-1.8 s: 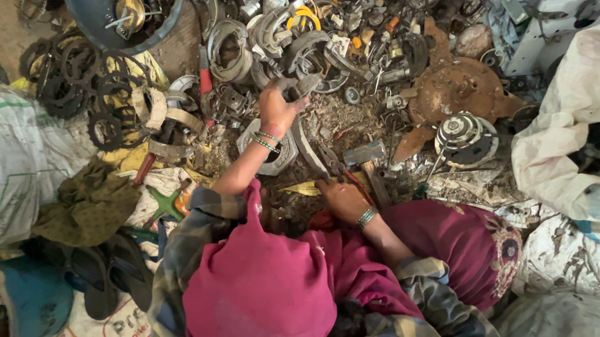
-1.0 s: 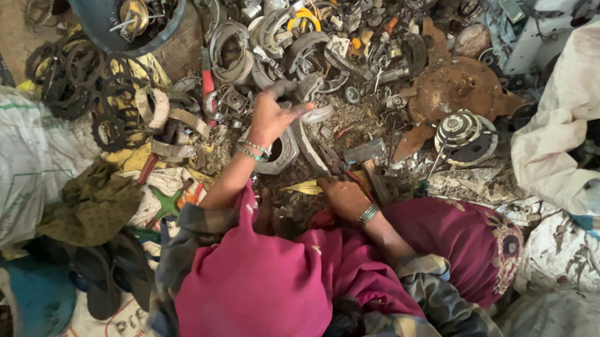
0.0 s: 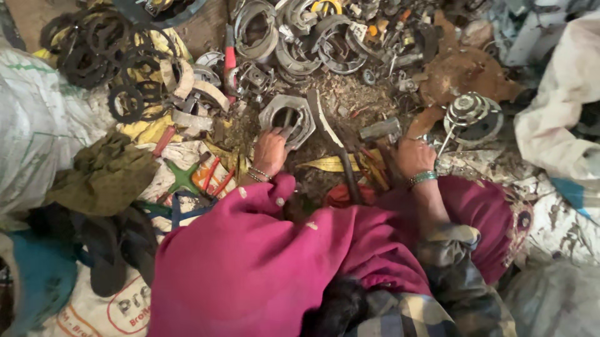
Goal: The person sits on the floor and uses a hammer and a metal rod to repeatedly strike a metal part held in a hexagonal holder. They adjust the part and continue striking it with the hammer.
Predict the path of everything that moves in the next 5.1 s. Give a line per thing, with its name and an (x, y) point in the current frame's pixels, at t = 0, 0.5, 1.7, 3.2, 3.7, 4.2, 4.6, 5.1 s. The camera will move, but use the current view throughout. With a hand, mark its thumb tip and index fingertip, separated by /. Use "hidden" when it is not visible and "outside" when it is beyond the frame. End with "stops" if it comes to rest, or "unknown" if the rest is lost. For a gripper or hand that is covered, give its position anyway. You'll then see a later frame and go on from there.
hammer with wooden handle: (386, 147) (386, 147) (403, 151) (344, 120) (340, 128) (329, 134) (382, 122) (382, 103)
curved metal brake shoe: (287, 122) (295, 125) (299, 119) (282, 124) stops
left hand: (291, 147)/(290, 129) (302, 151)/(299, 132) (304, 145)/(303, 128) (285, 148)/(293, 133) (288, 153)/(291, 140) (291, 153)/(292, 144) (299, 150)/(295, 143) (297, 149)/(295, 138)
right hand: (383, 146)/(405, 145) (399, 168)/(421, 163) (395, 162)/(419, 164) (338, 154)/(358, 134) (335, 153)/(352, 134) (327, 153)/(341, 140) (356, 151)/(369, 147) (368, 133)/(381, 120)

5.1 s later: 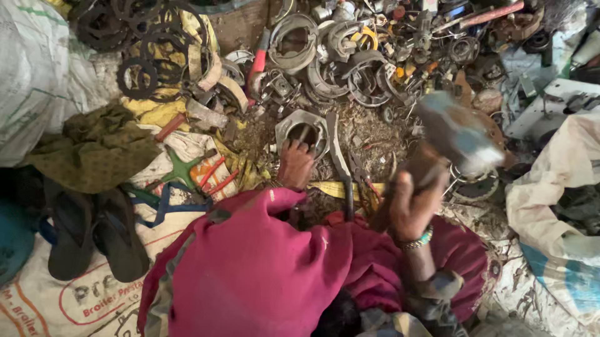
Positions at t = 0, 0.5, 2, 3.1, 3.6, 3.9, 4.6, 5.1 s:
hammer with wooden handle: (439, 154) (365, 155) (423, 165) (364, 159) (343, 166) (404, 150) (422, 165) (374, 156)
right hand: (405, 173)/(419, 163) (356, 177)/(372, 167) (395, 182)/(400, 183) (356, 177)/(369, 170) (347, 181)/(364, 174) (391, 177)/(400, 168) (396, 189)/(400, 181) (368, 176)/(379, 170)

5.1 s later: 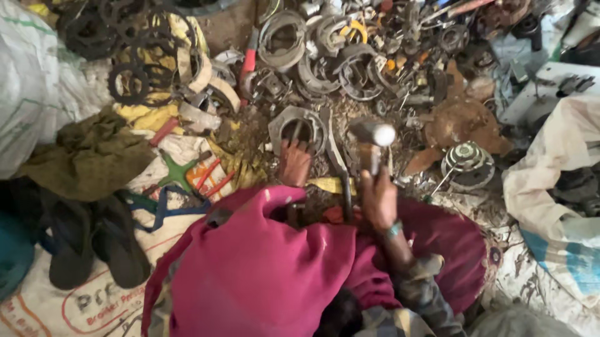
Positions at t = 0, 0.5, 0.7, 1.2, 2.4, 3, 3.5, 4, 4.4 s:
hammer with wooden handle: (370, 154) (337, 163) (363, 159) (337, 168) (403, 179) (365, 163) stops
curved metal brake shoe: (296, 131) (306, 126) (299, 132) (311, 129) (302, 132) (297, 133) (297, 132) (298, 129) (298, 134)
left hand: (306, 156)/(307, 149) (307, 151)/(309, 138) (306, 153)/(308, 139) (301, 157)/(306, 151) (307, 155)/(304, 150) (306, 156)/(303, 145) (292, 118)/(286, 126) (309, 129)/(298, 111) (301, 162)/(301, 142)
right hand: (366, 173)/(376, 167) (341, 179)/(353, 174) (358, 179)/(371, 173) (342, 184)/(353, 181) (367, 188)/(377, 175) (363, 174)/(365, 182) (361, 174)/(361, 186) (362, 175)/(363, 186) (359, 176)/(360, 182)

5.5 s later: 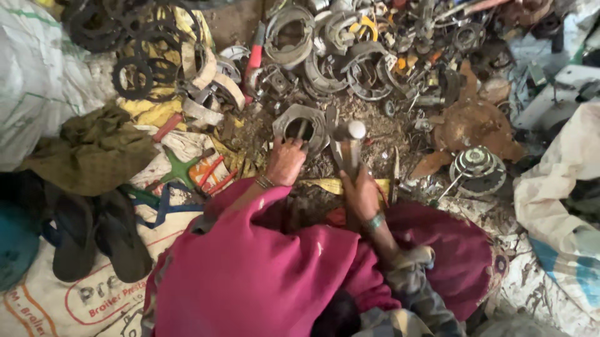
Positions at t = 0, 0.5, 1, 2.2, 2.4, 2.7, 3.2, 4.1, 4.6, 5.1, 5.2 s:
hammer with wooden handle: (349, 152) (378, 153) (358, 154) (339, 164) (362, 165) (389, 175) (361, 157) (371, 158) (371, 158) (393, 155) (401, 156)
curved metal brake shoe: (302, 129) (303, 126) (303, 131) (313, 120) (303, 127) (303, 124) (306, 137) (313, 133) (303, 127) stops
left hand: (302, 152)/(304, 144) (301, 153)/(305, 143) (294, 154)/(303, 142) (307, 151)/(314, 144) (307, 151)/(313, 143) (307, 150)/(312, 144) (301, 156)/(310, 147) (316, 149)/(305, 131) (301, 154)/(304, 138) (298, 154)/(304, 143) (300, 154)/(304, 146)
right hand: (342, 170)/(359, 157) (355, 171)/(373, 163) (351, 173)/(364, 171) (340, 190)/(358, 173) (355, 184)/(369, 173) (362, 186)/(367, 181) (357, 175)/(369, 172) (367, 171)/(366, 171) (361, 173)/(364, 179) (371, 179)/(399, 160) (370, 176)/(391, 162)

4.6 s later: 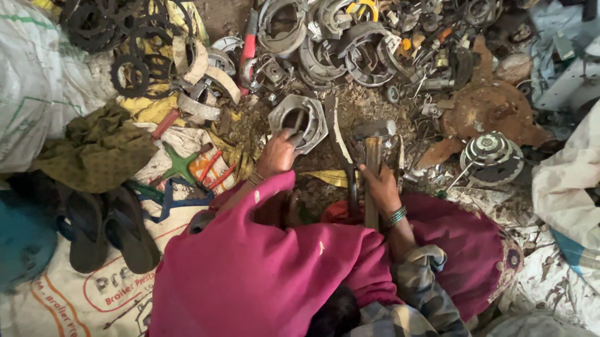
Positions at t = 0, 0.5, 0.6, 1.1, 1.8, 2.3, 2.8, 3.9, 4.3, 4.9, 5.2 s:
hammer with wooden handle: (373, 152) (379, 153) (387, 153) (377, 136) (406, 156) (369, 146) (332, 162) (429, 147) (411, 146) (422, 153) (422, 153)
curved metal brake shoe: (298, 123) (299, 121) (298, 121) (302, 121) (300, 121) (299, 119) (310, 117) (304, 118) (304, 118) (304, 118) (298, 122)
left hand: (300, 150)/(302, 134) (297, 150)/(302, 138) (299, 150)/(303, 141) (300, 147)/(305, 137) (304, 142)/(308, 135) (304, 148)/(307, 133) (298, 148)/(303, 140) (331, 158)/(331, 130) (338, 240)/(359, 231) (338, 213)/(349, 206) (311, 143)/(304, 124)
right hand: (363, 167)/(367, 174) (368, 176)/(397, 155) (366, 173)/(389, 157) (372, 161)/(391, 150) (387, 175)/(406, 167) (368, 170)/(382, 163) (336, 176)/(355, 157) (448, 146)/(415, 142) (389, 156)/(389, 158) (382, 168)/(396, 154) (350, 182)/(361, 175)

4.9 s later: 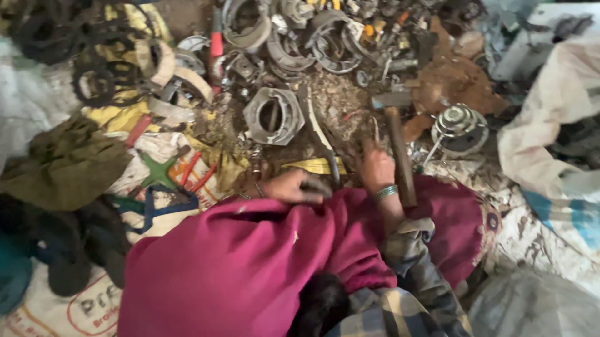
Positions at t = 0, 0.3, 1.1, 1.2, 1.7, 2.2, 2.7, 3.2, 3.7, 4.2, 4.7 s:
long curved metal blade: (322, 137) (313, 139) (313, 123) (314, 126) (326, 112) (299, 127) (448, 143) (478, 195) (464, 94) (332, 85) (303, 118)
curved metal brake shoe: (274, 115) (269, 120) (275, 119) (275, 122) (280, 124) (281, 124) (284, 120) stops
left hand: (320, 203)/(329, 195) (284, 139)/(275, 121) (259, 141)/(258, 125) (261, 141)/(258, 125) (272, 136)/(269, 115) (267, 138)/(268, 116) (273, 132)/(270, 115) (276, 133)/(273, 115) (272, 132)/(270, 116) (264, 127)/(266, 113) (267, 127)/(269, 110)
right hand: (356, 156)/(367, 141) (328, 175)/(338, 167) (324, 169)/(324, 171) (317, 173)/(322, 176) (323, 159)/(330, 152) (316, 164)/(327, 158) (350, 162)/(347, 153) (393, 173)/(380, 158) (386, 146)/(369, 144) (345, 145)/(343, 151) (320, 154)/(325, 151)

